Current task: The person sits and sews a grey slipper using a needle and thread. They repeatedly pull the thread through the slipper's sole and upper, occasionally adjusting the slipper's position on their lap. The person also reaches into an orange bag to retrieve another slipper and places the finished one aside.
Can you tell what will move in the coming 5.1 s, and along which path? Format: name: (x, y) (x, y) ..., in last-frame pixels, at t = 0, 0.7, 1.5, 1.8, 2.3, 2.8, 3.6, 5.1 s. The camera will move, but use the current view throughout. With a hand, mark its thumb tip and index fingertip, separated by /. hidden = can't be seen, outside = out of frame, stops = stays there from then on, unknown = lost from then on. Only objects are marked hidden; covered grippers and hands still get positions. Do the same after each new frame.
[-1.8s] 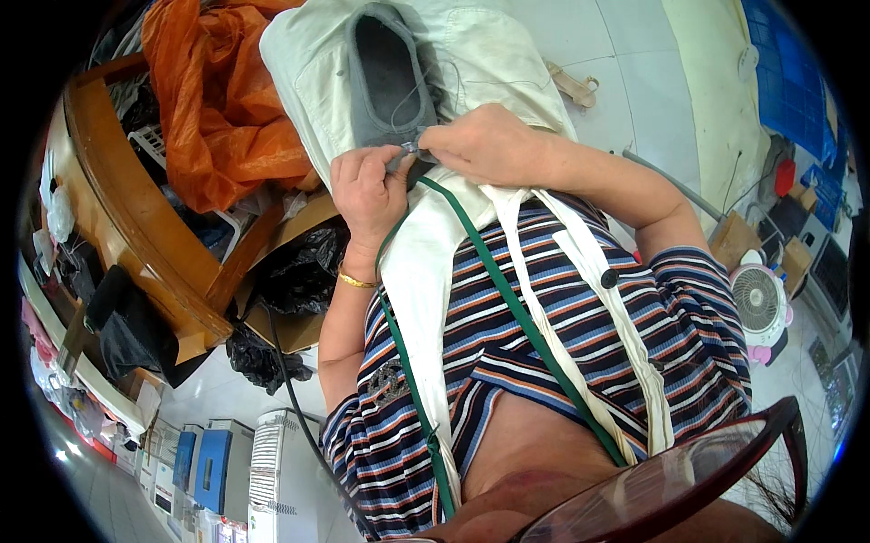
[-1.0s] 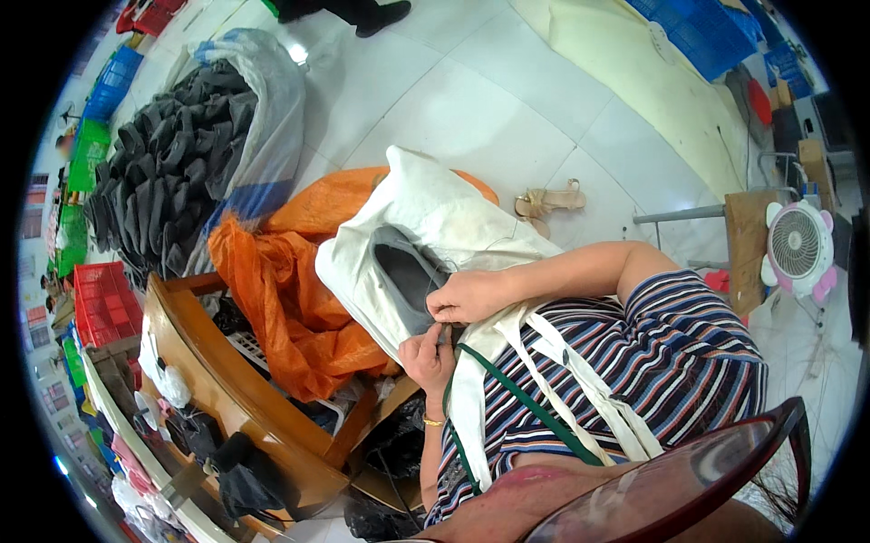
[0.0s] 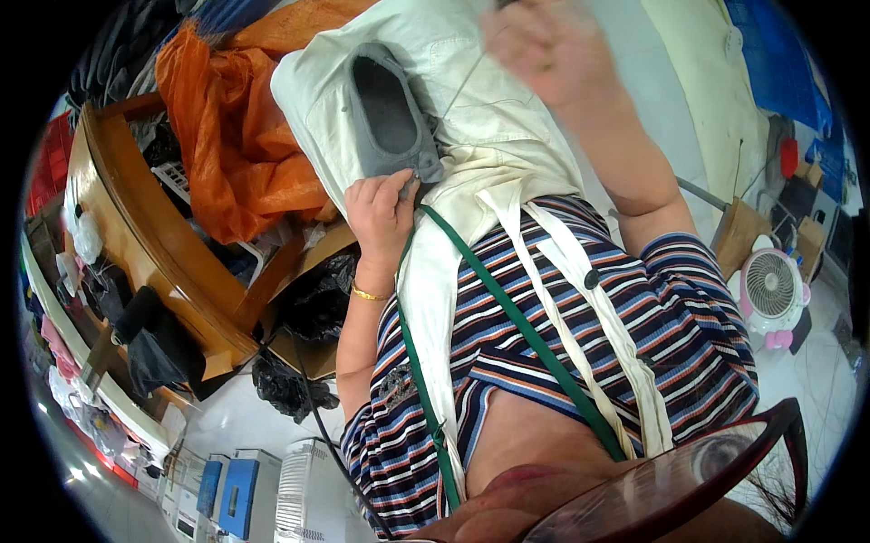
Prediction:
grey slipper with bow: (390, 119) (384, 115) (390, 133) (354, 108) (325, 169) (356, 158) (362, 161) (358, 168)
sewing needle with thread: (487, 45) hidden hidden hidden (271, 142) (306, 130) (348, 142) (338, 132)
left hand: (413, 185)/(408, 173) (411, 183)/(405, 174) (410, 193)/(372, 200) (342, 186)/(331, 178) (263, 103)/(278, 95) (295, 114)/(297, 144) (306, 104)/(305, 121) (315, 129)/(316, 131)
right hand: outside/(497, 7) (428, 159)/(432, 154) (374, 131)/(393, 131) (355, 142)/(373, 131) (277, 101)/(282, 120) (318, 77)/(330, 102) (365, 145)/(388, 162) (352, 141)/(360, 147)

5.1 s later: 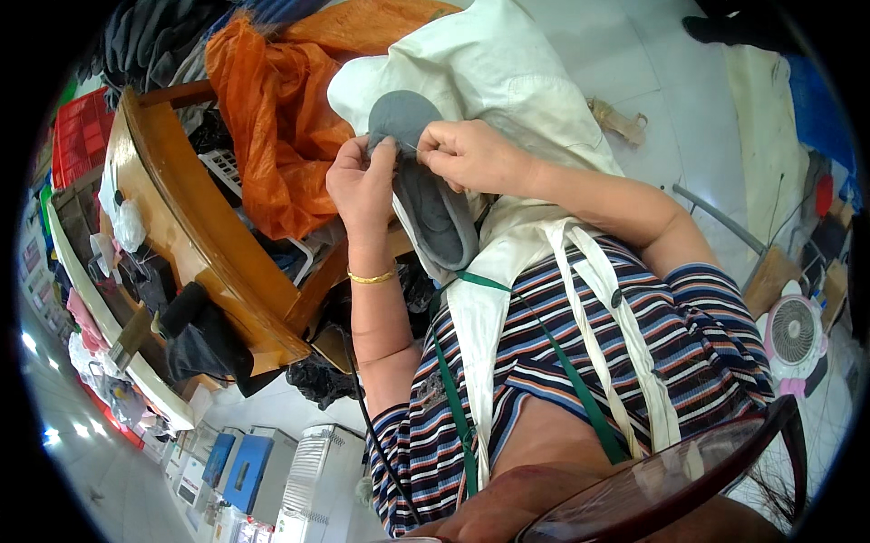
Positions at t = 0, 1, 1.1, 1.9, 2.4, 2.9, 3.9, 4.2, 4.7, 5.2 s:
grey slipper with bow: (427, 183) (426, 184) (425, 183) (426, 183) (425, 187) (428, 180) (432, 174) (433, 190) (466, 193) (473, 202)
sewing needle with thread: (412, 148) (408, 140) (407, 139) (405, 139) (391, 129) (401, 49) (412, 70) (385, 71) hidden hidden
left hand: (386, 140)/(386, 142) (389, 133)/(390, 139) (388, 134)/(390, 140) (387, 135)/(391, 139) (388, 136)/(394, 137) (395, 132)/(398, 135) (408, 158)/(392, 125) (404, 152)/(389, 125) (461, 134)/(454, 116) (472, 157)/(476, 146)
right hand: (425, 159)/(432, 164) (424, 158)/(428, 147) (427, 158)/(428, 147) (426, 151)/(428, 144) (398, 132)/(407, 125) (405, 60)/(400, 82) (420, 79)/(421, 74) (388, 75)/(388, 112) (464, 137)/(464, 166) (483, 186)/(476, 181)

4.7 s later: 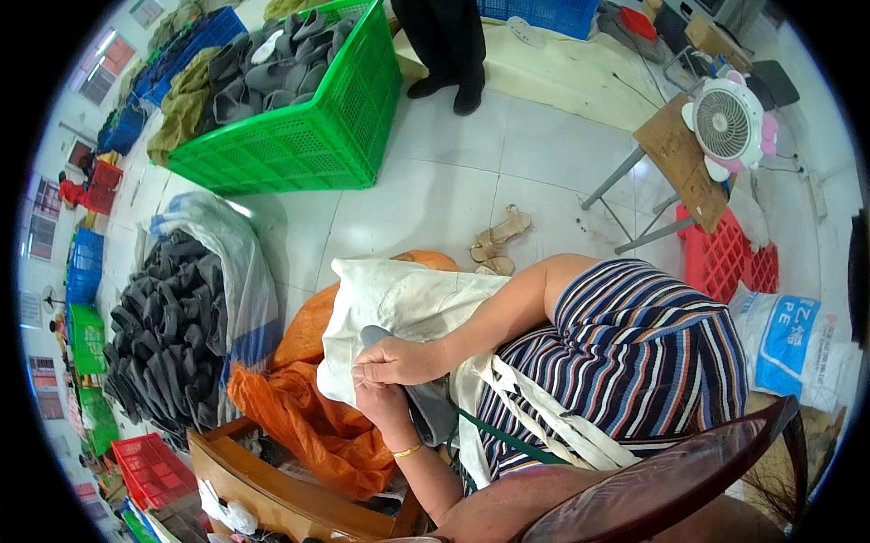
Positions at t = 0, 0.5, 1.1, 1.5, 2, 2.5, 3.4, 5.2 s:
grey slipper with bow: (416, 391) (437, 390) (437, 397) (436, 391) (435, 401) (440, 402) (439, 387) (433, 399)
sewing needle with thread: hidden hidden (413, 374) (422, 356) (407, 364) (411, 373) (424, 229) (407, 371)
left hand: (382, 365)/(371, 358) (412, 367)/(408, 359) (423, 366)/(424, 373) (418, 375)/(420, 379) (414, 378)/(416, 379) (417, 376)/(419, 379) (418, 370)/(410, 387) (407, 375)/(413, 376)
right hand: (357, 375)/(376, 386) (398, 385)/(401, 384) (416, 366)/(417, 364) (426, 349)/(417, 350) (417, 359)/(417, 358) (406, 367)/(407, 364) (423, 223)/(423, 226) (419, 361)/(413, 362)

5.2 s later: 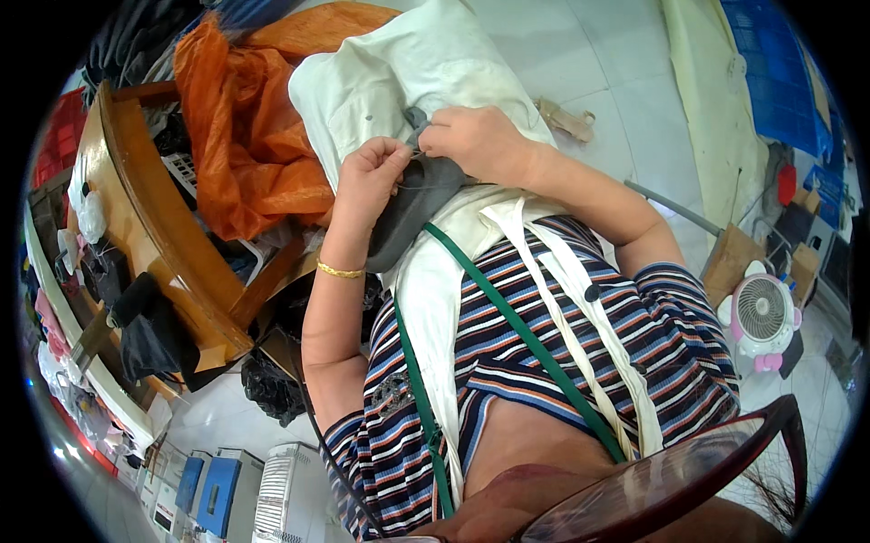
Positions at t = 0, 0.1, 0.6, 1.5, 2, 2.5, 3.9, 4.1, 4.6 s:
grey slipper with bow: (413, 201) (414, 200) (434, 184) (442, 178) (420, 177) (414, 176) (376, 167) (370, 163) (367, 159)
sewing needle with thread: (417, 149) (410, 153) (560, 63) (553, 64) (564, 59) hidden hidden hidden hidden
thread snips on green strap: hidden hidden hidden hidden hidden hidden hidden (409, 203) (421, 162)
left hand: (410, 152)/(412, 159) (416, 156)/(415, 159) (422, 160)/(423, 166) (435, 171)/(431, 163) (416, 145)/(408, 137) (415, 131)/(411, 127) (358, 110)/(360, 112) stops
right hand: (439, 152)/(434, 147) (426, 157)/(426, 151) (565, 61)/(560, 64) (553, 64)/(552, 69) (568, 49)/(567, 58) outside (414, 143)/(427, 125) (396, 201)/(437, 172) (440, 160)/(447, 151)

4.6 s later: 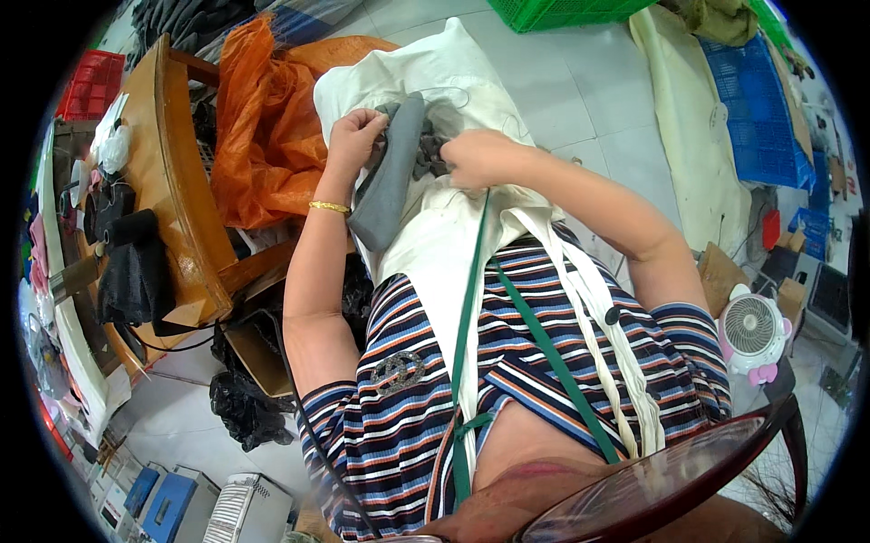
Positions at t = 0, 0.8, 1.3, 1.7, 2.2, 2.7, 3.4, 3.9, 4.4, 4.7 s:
grey slipper with bow: (390, 171) (426, 198) (426, 197) (428, 187) (440, 189) (441, 192) (411, 172) (402, 168) (389, 163) (391, 159)
sewing needle with thread: hidden hidden hidden hidden (474, 142) (629, 77) (445, 154) (436, 175) (453, 185) (444, 193)
thread snips on green strap: (446, 171) (443, 150) (441, 150) (459, 213) (442, 220) stops
left hand: (387, 118)/(388, 123) (428, 139)/(430, 146) (430, 141)/(431, 148) (428, 129)/(433, 131) (442, 146)/(444, 153) (449, 179)/(435, 181) (432, 200)/(422, 199) (430, 194)/(420, 188) stops
right hand: (461, 179)/(468, 174) (451, 153)/(461, 142) (451, 153)/(460, 145) (464, 208)/(463, 179) (499, 150)/(497, 147) (639, 86)/(633, 71) (452, 158)/(470, 160) (453, 182)/(448, 161) (468, 201)/(460, 189) (466, 204)/(452, 194)

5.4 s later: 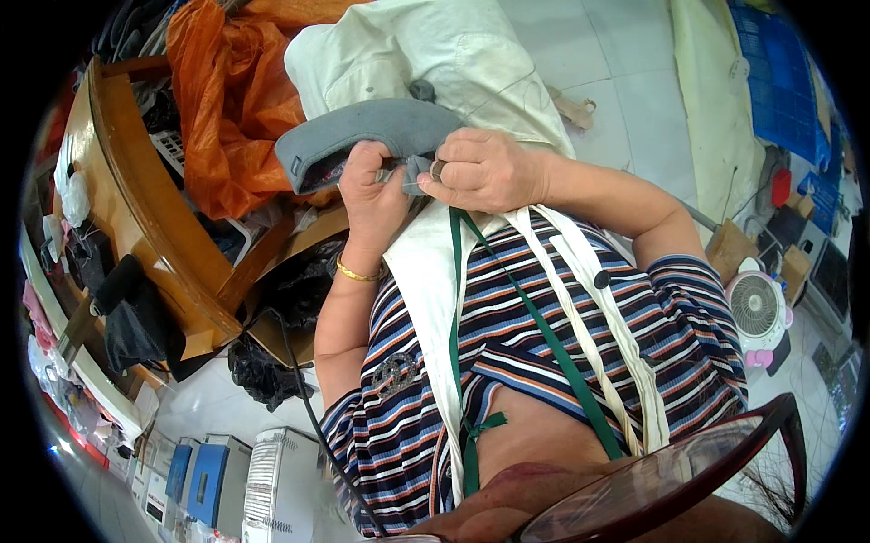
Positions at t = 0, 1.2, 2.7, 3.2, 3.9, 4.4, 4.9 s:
sewing needle with thread: (417, 178) (393, 62) (460, 28) (448, 74) (403, 92) (395, 71) (382, 107)
small grey fabric bow: hidden hidden (440, 122) (434, 126) (389, 106) (374, 98) (373, 116)
left hand: (399, 163)/(394, 156) (364, 130)/(371, 125) (410, 131)/(404, 124) (430, 141)/(413, 133) (391, 120)/(384, 111) (372, 110)/(374, 102) (381, 131)/(381, 115)
right hand: (441, 188)/(426, 184) (406, 87)/(397, 66) (469, 28)/(460, 34) (457, 81)/(454, 78) (406, 102)/(406, 104) (405, 86)/(394, 84) (398, 109)/(388, 97)

